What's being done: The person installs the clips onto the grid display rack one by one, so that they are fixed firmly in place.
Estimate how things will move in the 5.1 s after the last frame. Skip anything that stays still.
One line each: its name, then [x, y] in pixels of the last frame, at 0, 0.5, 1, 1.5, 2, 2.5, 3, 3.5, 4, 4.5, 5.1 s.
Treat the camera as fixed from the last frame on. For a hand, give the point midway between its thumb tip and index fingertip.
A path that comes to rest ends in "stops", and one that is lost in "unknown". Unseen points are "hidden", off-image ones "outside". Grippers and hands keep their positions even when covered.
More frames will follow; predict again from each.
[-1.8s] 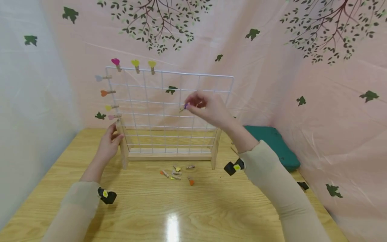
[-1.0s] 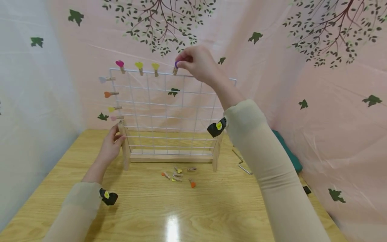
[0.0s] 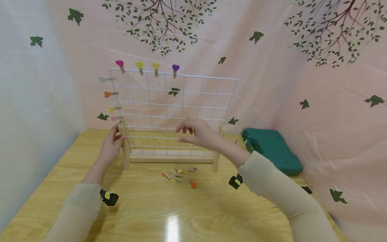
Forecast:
orange heart clip: [193, 184] [192, 183] [191, 183] [199, 182] [202, 137] [203, 74] [196, 72] stops
right hand: [177, 136] [192, 181] [194, 184] [197, 179] [201, 135] [205, 68] [196, 66] [194, 65] [187, 132] [193, 167] [194, 173]

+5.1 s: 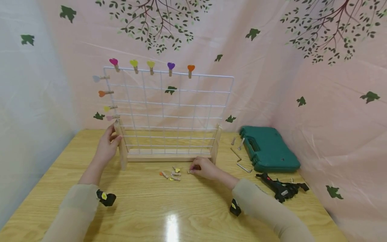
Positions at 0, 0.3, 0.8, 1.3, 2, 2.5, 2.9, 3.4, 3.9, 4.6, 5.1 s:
purple heart clip: [190, 171] [193, 171] [194, 165] [207, 100] [212, 66] [208, 72] stops
right hand: [191, 171] [192, 172] [191, 167] [205, 100] [211, 59] [207, 67] [204, 67] [180, 135] [177, 164] [176, 172] [180, 166]

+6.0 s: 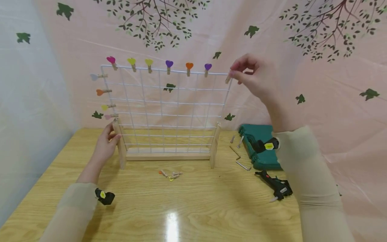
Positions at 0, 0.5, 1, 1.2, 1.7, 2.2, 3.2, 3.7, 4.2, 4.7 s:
yellow heart clip: [229, 77] [227, 69] stops
light blue heart clip: [177, 173] [177, 173] [177, 173] [177, 173] [177, 173] [177, 173] [180, 169] [194, 144] [225, 108] [235, 95]
right hand: [231, 71] [230, 62] [226, 65] [224, 66] [187, 135] [178, 170] [180, 169] [193, 145] [229, 106] [240, 94]

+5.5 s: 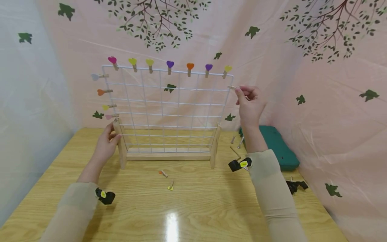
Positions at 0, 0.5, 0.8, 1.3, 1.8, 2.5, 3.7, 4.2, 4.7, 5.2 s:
yellow heart clip: [171, 186] [171, 186] [171, 186] [171, 186] [170, 186] [181, 174] [234, 107] [228, 102] stops
right hand: [239, 87] [240, 87] [226, 104] [180, 162] [170, 190] [179, 175] [237, 108] [233, 104] [234, 100] [196, 132]

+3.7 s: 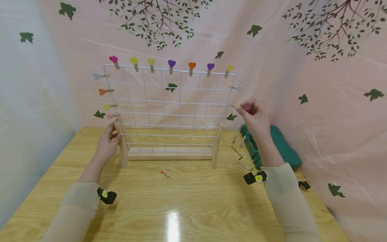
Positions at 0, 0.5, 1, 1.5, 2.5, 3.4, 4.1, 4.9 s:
orange heart clip: [164, 173] [164, 173] [164, 173] [164, 173] [163, 171] [173, 166] [210, 143] [233, 119]
right hand: [239, 107] [235, 103] [236, 100] [197, 132] [162, 172] [172, 169] [211, 143] [237, 119]

